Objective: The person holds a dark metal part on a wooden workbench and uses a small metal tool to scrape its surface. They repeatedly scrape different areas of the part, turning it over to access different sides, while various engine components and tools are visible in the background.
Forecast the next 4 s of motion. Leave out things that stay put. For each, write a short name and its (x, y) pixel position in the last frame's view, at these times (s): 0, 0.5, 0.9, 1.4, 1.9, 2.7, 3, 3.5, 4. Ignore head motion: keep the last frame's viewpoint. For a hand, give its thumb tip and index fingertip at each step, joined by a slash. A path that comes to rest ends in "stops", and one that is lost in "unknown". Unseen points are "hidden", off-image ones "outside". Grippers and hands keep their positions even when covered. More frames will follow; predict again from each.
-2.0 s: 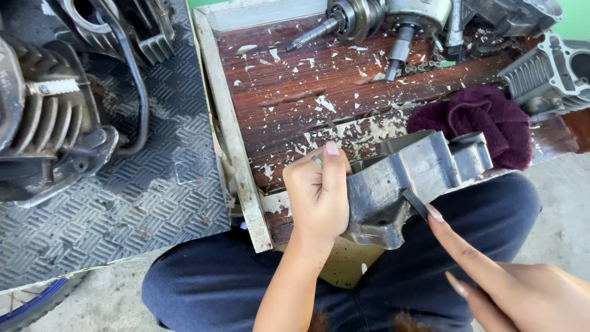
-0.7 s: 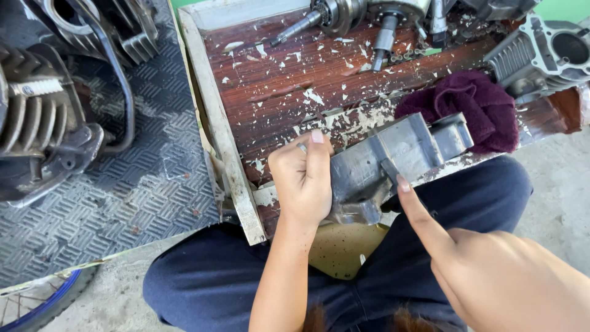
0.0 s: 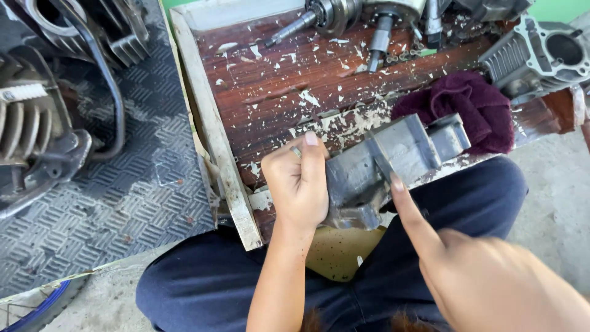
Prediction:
dark gray metal engine casing: (385, 164) (386, 169) (392, 175) (370, 188) (384, 189) (390, 179) (389, 179) (390, 181) (386, 194)
flat metal scraping file: (391, 177) (394, 193) (383, 174) (430, 144) (433, 156) (430, 130) (428, 130) (433, 138) (424, 165)
left hand: (312, 137)/(319, 176) (315, 144)/(320, 184) (321, 153)/(320, 189) (276, 166)/(284, 203) (302, 166)/(301, 203) (311, 151)/(305, 194) (311, 151)/(301, 193) (314, 153)/(300, 194) (321, 161)/(315, 201)
right hand: (443, 259)/(410, 181) (434, 265)/(410, 202) (422, 254)/(400, 185) (466, 191)/(444, 126) (468, 165)/(406, 148) (469, 139)/(397, 138) (450, 138)/(392, 137) (453, 146)/(399, 139) (424, 192)/(370, 176)

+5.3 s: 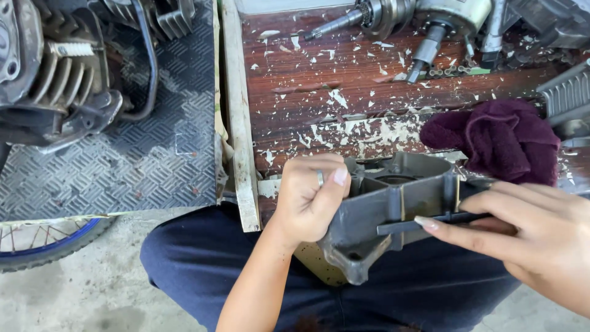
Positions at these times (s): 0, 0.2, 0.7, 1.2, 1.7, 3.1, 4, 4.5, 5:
dark gray metal engine casing: (401, 207) (402, 206) (389, 151) (394, 154) (394, 153) (396, 149) stops
flat metal scraping file: (456, 219) (433, 234) (503, 198) (451, 173) (442, 188) (369, 203) (376, 226) (379, 212) (355, 213)
left hand: (347, 173)/(330, 207) (347, 175)/(330, 207) (311, 102)/(316, 141) (320, 105)/(322, 144) (320, 104)/(323, 143) (305, 98)/(315, 142) (303, 104)/(304, 145) (296, 109)/(295, 151) (297, 110)/(296, 149)
right hand: (485, 227)/(428, 222) (448, 254)/(401, 240) (531, 221)/(480, 199) (489, 180)/(451, 157) (496, 207)/(421, 184) (391, 227)/(374, 206) (408, 263)/(374, 217) (419, 256)/(398, 211) (414, 272)/(373, 218)

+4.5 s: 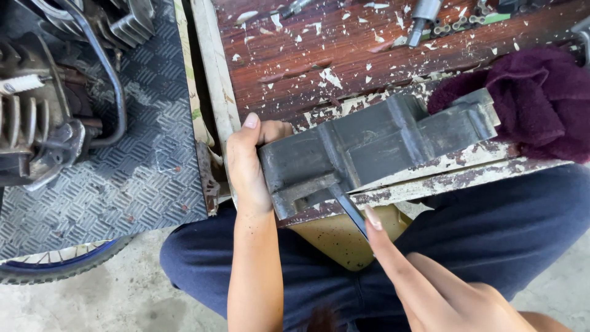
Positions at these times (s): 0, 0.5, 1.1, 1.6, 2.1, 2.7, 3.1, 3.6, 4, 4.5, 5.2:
flat metal scraping file: (360, 221) (333, 224) (346, 230) (365, 243) (346, 214) (362, 202) (379, 192) (376, 191) (391, 190) (419, 201) (422, 195)
left hand: (251, 120)/(260, 164) (253, 120)/(262, 161) (263, 117)/(276, 158) (257, 117)/(278, 150) (268, 97)/(275, 143) (279, 89)/(277, 133) (280, 91)/(279, 137) (270, 93)/(272, 140) (265, 92)/(266, 136) (273, 92)/(292, 137) (284, 90)/(301, 127)
right hand: (407, 267)/(376, 223) (402, 284)/(349, 231) (390, 294)/(363, 235) (403, 286)/(394, 226) (408, 263)/(368, 215) (434, 231)/(364, 200) (428, 213)/(358, 190) (421, 213)/(342, 185) (430, 211)/(364, 179) (468, 228)/(397, 188) (452, 222)/(391, 185)

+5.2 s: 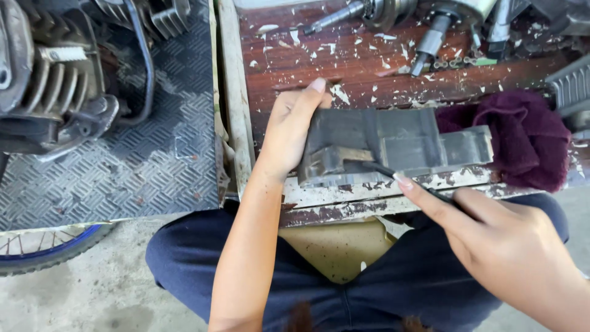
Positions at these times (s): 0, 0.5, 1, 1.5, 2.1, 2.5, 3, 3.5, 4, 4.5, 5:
flat metal scraping file: (431, 192) (419, 192) (427, 197) (427, 198) (486, 148) (447, 203) (427, 199) (430, 195) (423, 199) (430, 168) (376, 198)
left hand: (317, 85)/(326, 122) (317, 84)/(318, 129) (319, 86)/(321, 130) (317, 85)/(314, 130) (322, 85)/(328, 122) (322, 86)/(316, 129) (319, 86)/(315, 132) (325, 81)/(319, 125) (324, 88)/(327, 123) (319, 88)/(327, 128) (312, 81)/(320, 124)
right hand: (456, 218)/(405, 180) (432, 212)/(389, 181) (445, 218)/(398, 186) (451, 218)/(400, 185) (517, 171)/(471, 133) (473, 225)/(425, 188) (452, 219)/(398, 186) (458, 213)/(404, 179) (438, 213)/(391, 181) (441, 178)/(434, 162) (390, 236)/(380, 199)

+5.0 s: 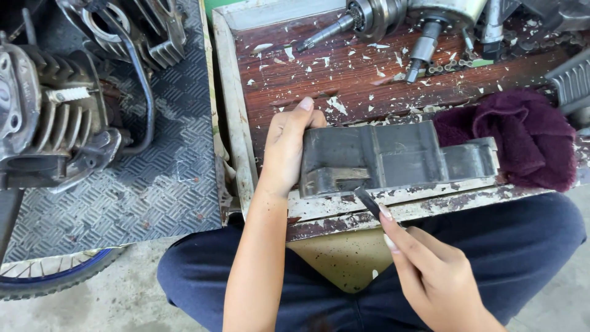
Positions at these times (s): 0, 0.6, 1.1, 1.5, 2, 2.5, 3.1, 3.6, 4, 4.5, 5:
flat metal scraping file: (378, 212) (372, 197) (374, 201) (395, 206) (401, 209) (414, 213) (412, 212) (405, 219) (403, 219) (424, 217) (442, 221)
left hand: (305, 102)/(316, 143) (298, 102)/(302, 146) (304, 103)/(310, 147) (308, 102)/(311, 148) (306, 105)/(313, 147) (311, 106)/(314, 150) (325, 120)/(305, 151) (322, 134)/(314, 150) (322, 131)/(304, 149) (318, 128)/(317, 144) (325, 129)/(322, 144)
right hand: (394, 250)/(381, 214) (385, 222)/(372, 200) (390, 230)/(366, 202) (414, 230)/(382, 202) (403, 223)/(373, 196) (424, 228)/(391, 200) (424, 230)/(389, 202) (406, 234)/(375, 204) (406, 232)/(371, 202) (427, 233)/(396, 199) (449, 233)/(410, 200)

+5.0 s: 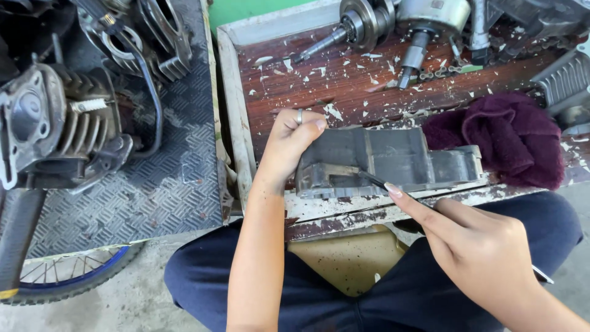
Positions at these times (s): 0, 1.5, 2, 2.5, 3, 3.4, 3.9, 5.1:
flat metal scraping file: (429, 208) (430, 209) (419, 210) (422, 210) (411, 211) (412, 213) (406, 213) (411, 214)
left hand: (319, 128)/(316, 142) (323, 129)/(311, 148) (320, 125)/(329, 132) (319, 125)/(331, 126) (316, 126)/(304, 143) (317, 126)/(319, 138) (314, 126)/(303, 144) (314, 130)/(300, 148)
right hand: (437, 220)/(398, 190) (453, 220)/(395, 189) (427, 224)/(375, 187) (433, 222)/(385, 188) (416, 225)/(368, 188) (413, 224)/(366, 189) (403, 222)/(363, 188) (416, 227)/(370, 192)

